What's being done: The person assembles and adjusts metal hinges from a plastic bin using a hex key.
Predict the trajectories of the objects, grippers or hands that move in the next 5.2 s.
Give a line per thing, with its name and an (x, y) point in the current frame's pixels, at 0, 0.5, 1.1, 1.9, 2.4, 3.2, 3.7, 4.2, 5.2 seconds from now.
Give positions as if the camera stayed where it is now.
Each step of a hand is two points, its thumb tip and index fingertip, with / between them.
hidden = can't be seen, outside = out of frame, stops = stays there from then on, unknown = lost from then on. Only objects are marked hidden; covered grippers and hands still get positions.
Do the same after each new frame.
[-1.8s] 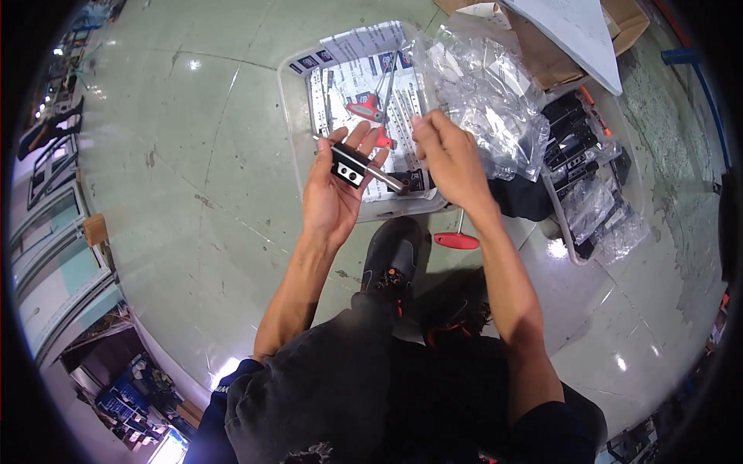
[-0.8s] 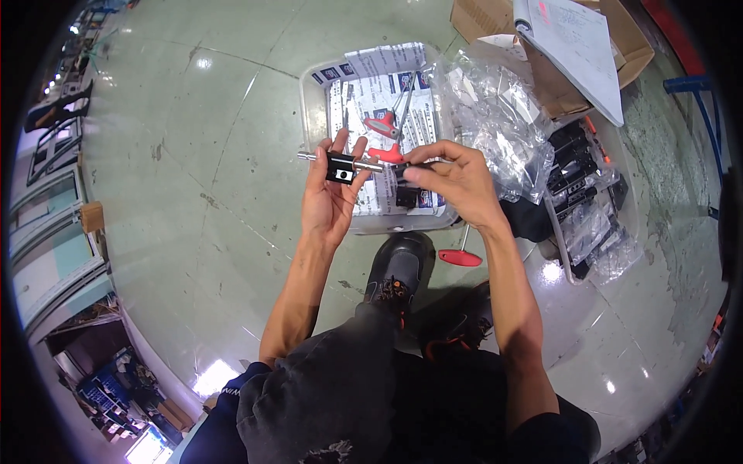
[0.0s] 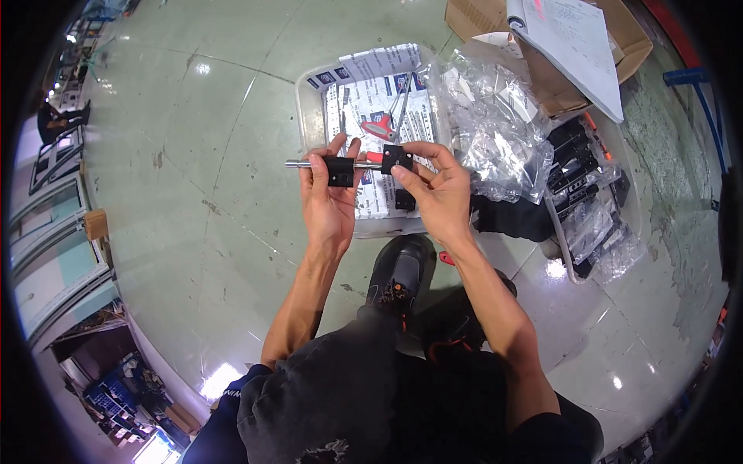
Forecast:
black hinge centre leaf with steel pin: (339, 171) (359, 172) (364, 193) (596, 276) (466, 247) (480, 250) (458, 234) (457, 220) (470, 242)
black hinge end leaf: (396, 159) (392, 161) (382, 170) (579, 232) (512, 249) (519, 263) (494, 258) (484, 242) (482, 276)
black hinge end leaf: (404, 200) (404, 200) (404, 200) (408, 199) (399, 192) (440, 198) (445, 196) (442, 182) (471, 205)
left hand: (310, 156)/(329, 149) (339, 161)/(345, 151) (378, 209)/(368, 181) (407, 208)/(410, 181) (403, 191)/(405, 182) (440, 192)/(439, 169) (451, 205)/(443, 172) (450, 211)/(434, 169) (464, 222)/(464, 183)
right hand: (395, 172)/(403, 150) (386, 163)/(387, 158) (332, 220)/(383, 163) (612, 287)/(569, 199) (482, 246)/(488, 239) (490, 251)/(496, 241) (472, 244)/(472, 232) (501, 233)/(470, 227) (472, 290)/(484, 261)

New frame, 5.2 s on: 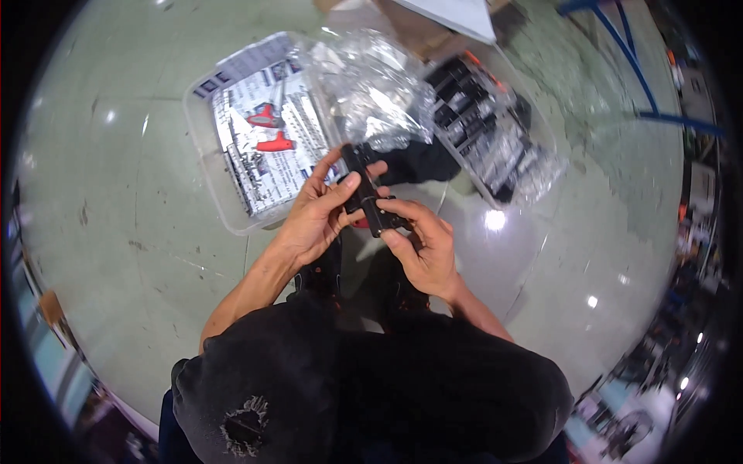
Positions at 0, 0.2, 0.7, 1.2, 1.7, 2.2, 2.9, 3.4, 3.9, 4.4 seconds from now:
black hinge centre leaf with steel pin: (365, 194) (342, 199) (363, 227) (363, 229) (364, 225) (363, 224) (339, 202) (345, 213) stops
black hinge end leaf: (384, 220) (360, 231) (369, 258) (366, 261) (374, 254) (372, 254) (349, 233) (353, 245) stops
black hinge end leaf: (355, 159) (341, 162) (373, 192) (372, 196) (374, 195) (373, 195) (340, 163) (346, 172) (336, 174) (340, 172)
left hand: (352, 176)/(347, 143) (347, 195)/(333, 146) (368, 222)/(362, 177) (367, 227)/(359, 188) (370, 198)/(375, 194) (372, 201)/(375, 189) (335, 161)/(333, 157) (342, 170)/(341, 166) (330, 171)/(329, 167) (335, 168)/(333, 166)
right hand: (381, 239)/(382, 206) (368, 260)/(373, 186) (362, 266)/(375, 175) (352, 266)/(364, 194) (360, 263)/(396, 183) (363, 259)/(394, 181) (352, 253)/(354, 210) (353, 260)/(355, 221) stops

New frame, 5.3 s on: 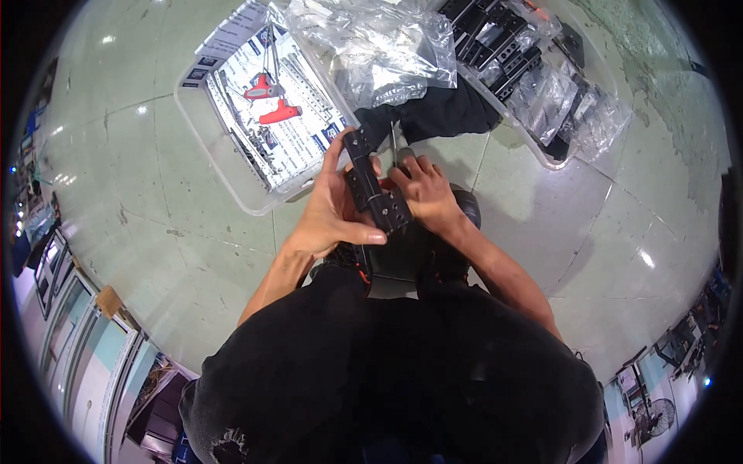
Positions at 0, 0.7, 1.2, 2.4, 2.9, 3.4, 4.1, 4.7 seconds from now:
black hinge centre leaf with steel pin: (365, 186) (379, 191) (375, 195) (388, 235) (389, 252) (392, 221) (341, 169) (345, 167)
black hinge end leaf: (390, 213) (405, 234) (403, 235) (398, 286) (394, 305) (415, 257) (378, 193) (380, 195)
black hinge end leaf: (359, 145) (381, 144) (375, 144) (413, 182) (403, 197) (397, 179) (329, 122) (334, 124)
red T-handle hex key: (401, 154) (464, 205) (467, 208) (474, 184) (464, 199) (476, 177) (512, 249) (478, 242)
left hand: (380, 238)/(352, 131) (406, 257)/(370, 121) (405, 249)/(361, 120) (400, 310)/(391, 151) (416, 322)/(371, 153) (408, 271)/(380, 144) (382, 209)/(308, 107) (378, 206)/(313, 105)
right hand: (406, 192)/(395, 172) (414, 226)/(437, 211) (412, 226)/(441, 212) (423, 172)/(415, 158) (411, 177)/(400, 174) (415, 173)/(412, 167) (488, 244)/(496, 218) (475, 233)/(467, 215)

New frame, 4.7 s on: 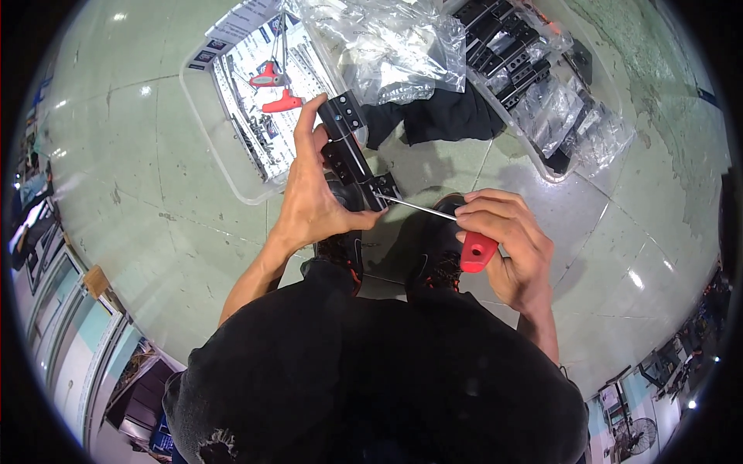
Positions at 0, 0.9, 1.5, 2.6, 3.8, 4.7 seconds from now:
red T-handle hex key: (477, 245) (457, 236) (458, 212) (477, 212) (459, 176) (447, 198)
left hand: (376, 203)/(320, 95) (368, 198)/(325, 101) (364, 196)/(318, 105) (373, 194)/(322, 109) (382, 193)/(315, 94) (372, 205)/(319, 110)
right hand: (473, 237)/(467, 218) (459, 240)/(446, 220) (470, 231)/(467, 204) (467, 224)/(484, 176) (459, 245)/(456, 226) (445, 195)/(456, 173)

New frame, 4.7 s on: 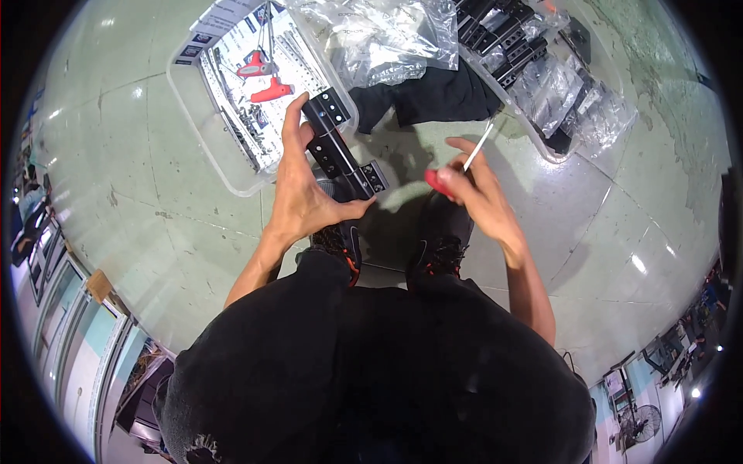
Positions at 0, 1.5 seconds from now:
red T-handle hex key: (443, 181) (461, 192)
right hand: (441, 177)/(452, 154) (464, 216)/(455, 197)

